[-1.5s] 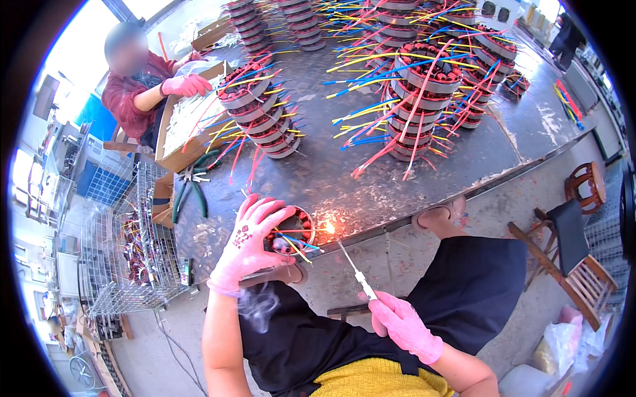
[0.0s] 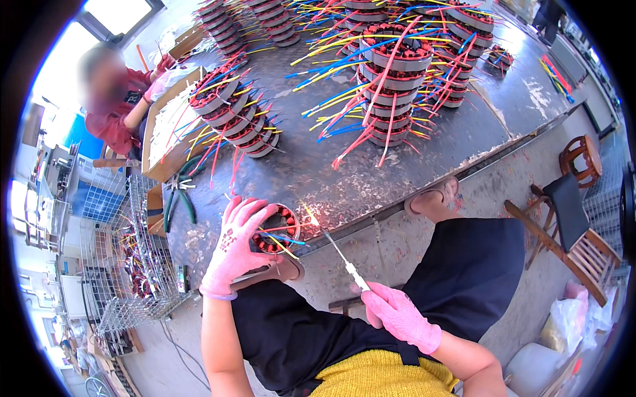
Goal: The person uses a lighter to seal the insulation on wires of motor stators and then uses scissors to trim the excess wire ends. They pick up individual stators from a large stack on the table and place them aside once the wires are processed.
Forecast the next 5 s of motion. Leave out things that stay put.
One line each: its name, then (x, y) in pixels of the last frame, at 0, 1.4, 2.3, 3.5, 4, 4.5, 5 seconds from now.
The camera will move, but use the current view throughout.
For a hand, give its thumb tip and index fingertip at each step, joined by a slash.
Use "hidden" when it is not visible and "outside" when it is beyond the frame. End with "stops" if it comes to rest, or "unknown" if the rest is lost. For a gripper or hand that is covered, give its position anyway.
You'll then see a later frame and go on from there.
white-handled gas torch: (356, 275) (354, 274) (354, 274) (353, 274) (353, 274) (400, 271) (437, 257)
motor stator with colored wires: (274, 229) (273, 231) (274, 230) hidden (273, 230) (262, 229) (174, 117)
right hand: (365, 295)/(352, 292) (365, 294)/(351, 290) (362, 293)/(350, 288) (361, 293)/(348, 288) (363, 294)/(350, 289) (408, 292)/(397, 294) (443, 273)/(439, 294)

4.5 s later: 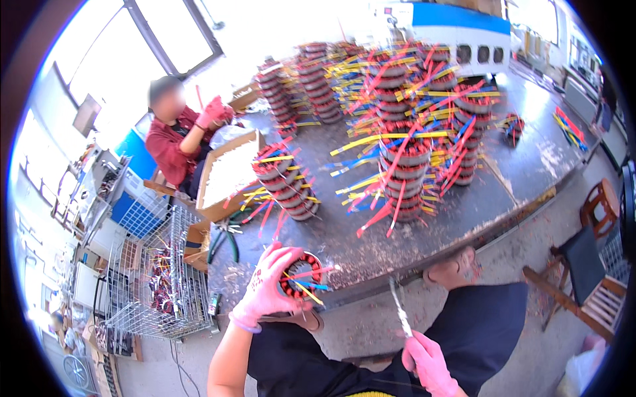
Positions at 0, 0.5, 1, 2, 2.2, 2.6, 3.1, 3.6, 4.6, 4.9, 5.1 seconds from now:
white-handled gas torch: (404, 322) (436, 312) (442, 308) (445, 309) (450, 315) (459, 328) (442, 322) (452, 307) (399, 322) (387, 323) (384, 322)
motor stator with colored wires: (299, 275) (245, 178) (268, 155) stops
motor stator with colored wires: (405, 148) (405, 148) (405, 148) (405, 148) (405, 148) (405, 148) (405, 148) (405, 148) (307, 268) stops
left hand: (308, 303)/(299, 251) (262, 205)/(239, 154) (281, 172)/(263, 135) (382, 351)/(213, 152) outside/(440, 372) outside outside (406, 176)/(380, 116) (317, 292)/(302, 243) stops
right hand: (408, 339)/(400, 341) (440, 325)/(435, 343) (446, 323)/(442, 341) (450, 325)/(445, 343) (445, 328)/(436, 332) (443, 330)/(427, 324) (443, 330)/(429, 322) (454, 324)/(438, 318) (405, 337)/(405, 353) (391, 338)/(382, 334) (387, 336)/(381, 333)

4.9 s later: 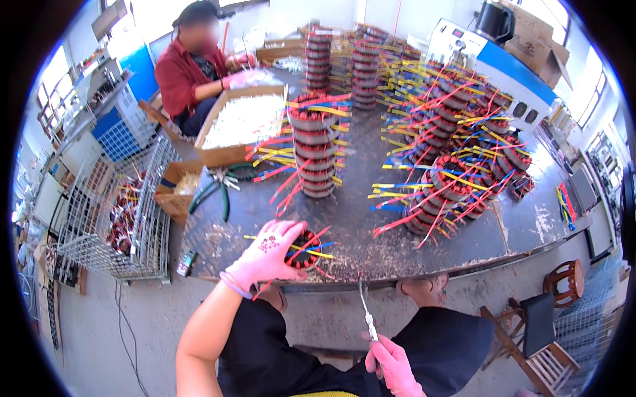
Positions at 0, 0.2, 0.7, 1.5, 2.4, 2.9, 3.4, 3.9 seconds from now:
white-handled gas torch: (372, 327) (369, 325) (389, 329) (440, 327) (461, 317) (467, 316) (472, 315) (478, 310)
motor stator with colored wires: (313, 109) (313, 109) (313, 109) (313, 109) (309, 114) (311, 112) (319, 109) (327, 103)
motor stator with colored wires: (300, 250) (298, 249) (299, 251) (225, 242) stops
left hand: (302, 277)/(303, 224) (302, 278)/(302, 224) (298, 278)/(305, 225) (233, 252)/(232, 214) (324, 184)/(298, 174) (323, 182)/(300, 171) (319, 183)/(310, 167) (317, 178)/(313, 160)
right hand: (375, 343)/(362, 336) (372, 341)/(361, 335) (390, 346)/(379, 338) (439, 340)/(429, 356) (457, 331)/(443, 331) (464, 331)/(451, 342) (469, 329)/(455, 347) (473, 325)/(461, 342)

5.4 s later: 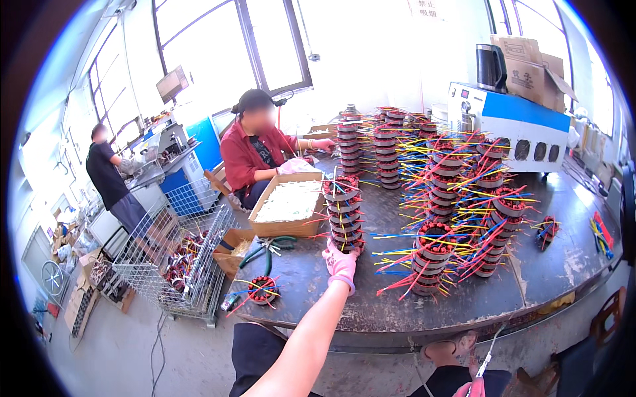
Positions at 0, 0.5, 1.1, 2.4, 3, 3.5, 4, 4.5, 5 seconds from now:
white-handled gas torch: (484, 365) (491, 364) (488, 363) (519, 338) (517, 337) (515, 337) (472, 370) (376, 372) (370, 374)
motor stator with colored wires: (341, 189) (345, 183) (341, 185) (340, 158) (341, 150) stops
motor stator with colored wires: (262, 290) (262, 290) (262, 290) (262, 290) (262, 290) (262, 291) (262, 291) (322, 308) (326, 305)
stack of motor stators: (345, 219) (348, 215) (345, 217) (342, 184) (343, 175) stops
left hand: (358, 249)/(327, 236) (352, 246)/(337, 225) (364, 247)/(328, 240) (348, 211)/(328, 201) (349, 201)/(329, 191) (347, 224)/(336, 209) (262, 313)/(264, 270) (322, 329)/(328, 288) (332, 330)/(335, 286)
right hand: (480, 379)/(466, 394) (489, 376)/(475, 393) (486, 376)/(472, 393) (516, 349)/(502, 365) (515, 345)/(505, 353) (512, 350)/(499, 364) (470, 384)/(459, 376) (376, 390)/(368, 384) (367, 387)/(361, 384)

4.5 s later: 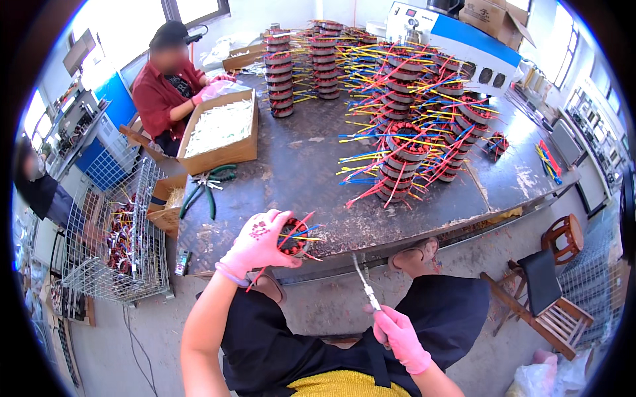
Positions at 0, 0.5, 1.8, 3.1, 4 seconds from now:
white-handled gas torch: (371, 295) (363, 299) (349, 307) stops
right hand: (379, 315)/(366, 310) (368, 314)/(358, 312) (354, 321)/(343, 318) stops

